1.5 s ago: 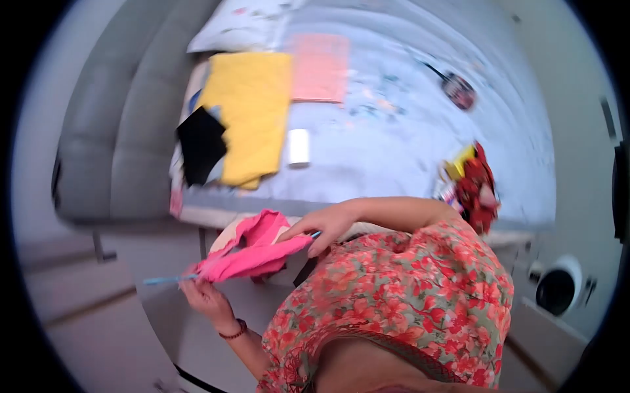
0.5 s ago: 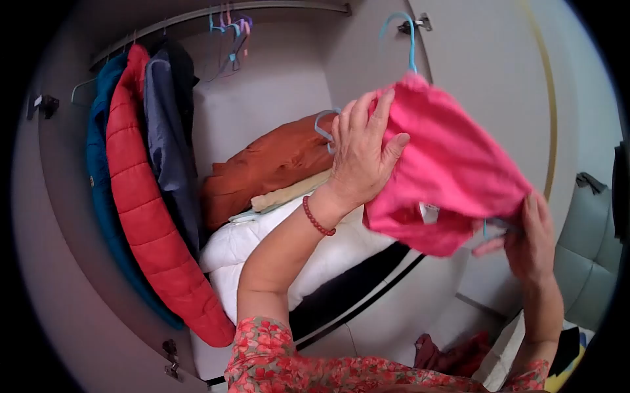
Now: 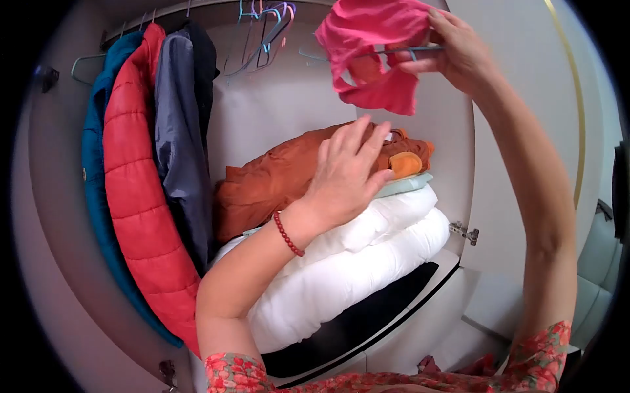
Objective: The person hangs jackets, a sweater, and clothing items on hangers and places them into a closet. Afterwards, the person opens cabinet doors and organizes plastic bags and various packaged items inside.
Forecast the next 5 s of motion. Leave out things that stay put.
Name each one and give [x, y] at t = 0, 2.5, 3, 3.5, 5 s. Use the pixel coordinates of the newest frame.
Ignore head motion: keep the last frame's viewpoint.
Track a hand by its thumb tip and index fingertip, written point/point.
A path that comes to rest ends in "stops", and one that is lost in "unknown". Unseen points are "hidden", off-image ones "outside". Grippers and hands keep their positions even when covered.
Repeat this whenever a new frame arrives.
dusty rose sweater on a blue hanger: [438, 366] [438, 366] [438, 366] [438, 366] [392, 366]

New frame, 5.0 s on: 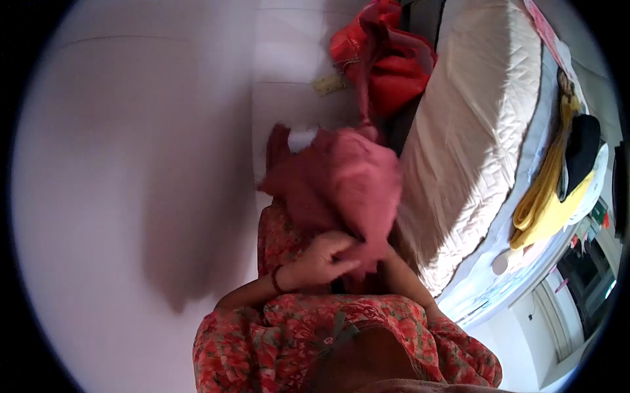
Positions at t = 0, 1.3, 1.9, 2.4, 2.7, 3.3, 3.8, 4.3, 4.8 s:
dusty rose sweater on a blue hanger: [340, 187] [413, 274] [389, 291] outside outside outside hidden hidden hidden
left hand: [356, 256]/[357, 241] [357, 263]/[359, 251] outside/[341, 387] outside outside unknown
right hand: [346, 223]/[350, 207] [454, 282]/[449, 265] [428, 261]/[417, 244] [519, 350]/[563, 308] [450, 291]/[464, 242] [526, 376]/[538, 375] unknown

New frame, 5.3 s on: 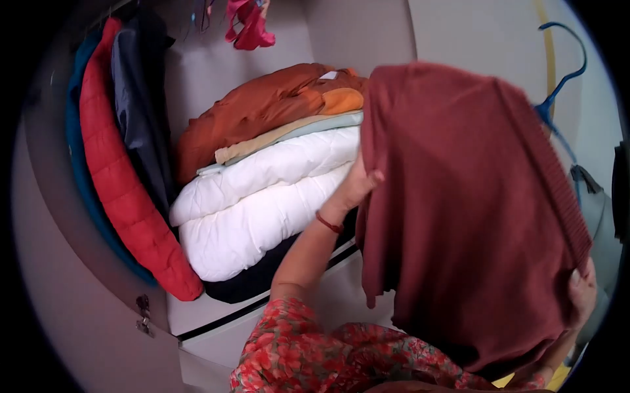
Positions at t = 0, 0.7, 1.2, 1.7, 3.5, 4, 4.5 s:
dusty rose sweater on a blue hanger: [468, 211] [361, 206] [229, 144] [160, 134] [195, 168] hidden hidden
left hand: [380, 171]/[376, 129] [396, 300]/[403, 281] [267, 246]/[280, 226] [153, 168]/[152, 146] [203, 198]/[205, 175] unknown
right hand: [573, 276]/[574, 241] [530, 214]/[477, 164] [233, 26]/[233, 21] [162, 8]/[164, 5] [184, 102]/[198, 70] unknown

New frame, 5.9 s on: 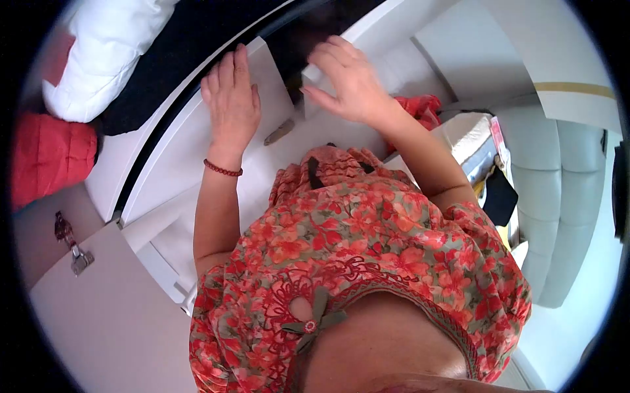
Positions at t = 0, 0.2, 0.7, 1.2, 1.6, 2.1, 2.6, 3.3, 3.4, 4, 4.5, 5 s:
white cabinet door: [379, 39] [375, 66] [409, 100] [444, 99] [449, 97] [443, 85] stops
white cabinet door: [192, 147] [189, 154] [200, 159] [228, 164] [234, 195] [239, 221] [233, 237] [218, 234] [215, 236] [197, 233] stops
left hand: [252, 83]/[244, 45] [261, 80]/[248, 42] [268, 69]/[264, 39] [306, 91]/[281, 79] [317, 154]/[312, 159] [318, 259]/[319, 255] [292, 310]/[279, 294] [255, 312]/[235, 311] [253, 312]/[233, 311] [245, 303]/[224, 306] [235, 229]/[210, 221] [258, 185]/[244, 167]
right hand: [313, 83]/[316, 58] [354, 107]/[359, 91] [444, 149]/[439, 138] [488, 144]/[486, 134] [478, 132]/[477, 122] [398, 140]/[390, 134] [375, 155]/[367, 153] [381, 164]/[380, 156] [382, 166]/[381, 159] [384, 163]/[383, 156] [379, 154]/[374, 149] [369, 152]/[358, 148]

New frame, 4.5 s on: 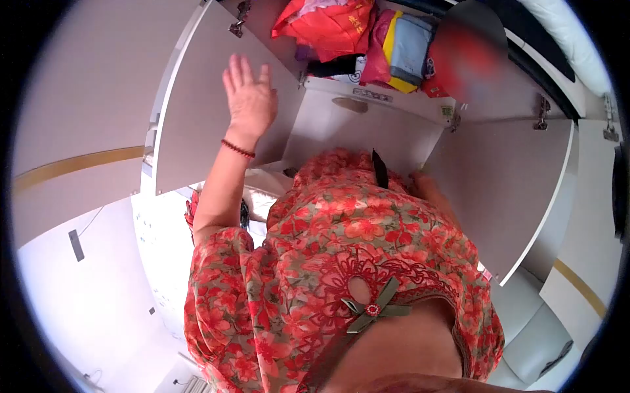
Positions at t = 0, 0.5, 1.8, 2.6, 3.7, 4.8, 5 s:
red tote bag with clothes: [330, 25] [330, 25] [333, 29] [342, 29] [364, 52] [409, 193] [402, 237]
left hand: [270, 88]/[265, 62] [328, 78]/[334, 58] [306, 37]/[297, 22] [318, 12]/[315, 2] [342, 24]/[338, 26] [427, 171]/[430, 172] [439, 208]/[438, 207]
right hand: [408, 181]/[409, 175] [408, 166]/[404, 156] [374, 129]/[375, 126] [339, 49]/[337, 58] [354, 79]/[353, 82] [369, 215]/[372, 213] [374, 262]/[389, 263]

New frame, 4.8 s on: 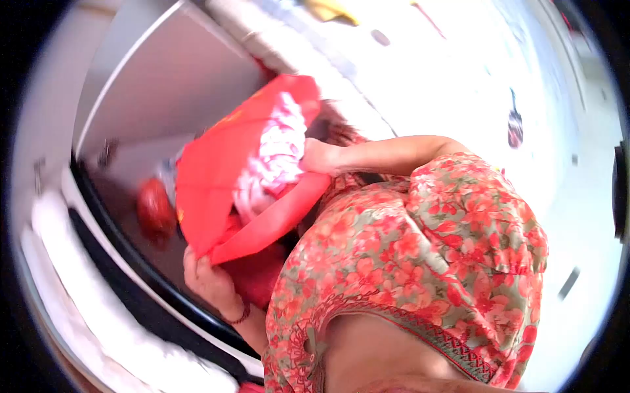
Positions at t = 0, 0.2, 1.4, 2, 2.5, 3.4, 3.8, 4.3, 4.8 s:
red tote bag with clothes: [246, 172] [273, 145] [437, 87] [451, 79] [451, 79] hidden hidden hidden hidden
red plastic bag: [155, 208] [155, 208] [155, 208] [155, 208] [155, 208] [155, 208] [154, 229] [156, 222] [177, 222]
left hand: [204, 251]/[203, 236] [198, 224]/[203, 207] [377, 113]/[376, 109] [296, 209]/[294, 206] [283, 223]/[292, 224] [189, 209]/[192, 207] [161, 226]/[163, 218] [157, 224]/[155, 223] [183, 217]/[178, 220]
right hand: [307, 161]/[304, 158] [329, 134]/[310, 121] [482, 91]/[487, 80] [331, 149]/[322, 145] [313, 167]/[306, 165] [266, 165]/[265, 165] [241, 156]/[241, 156] [244, 132]/[242, 132] [210, 182]/[185, 178]

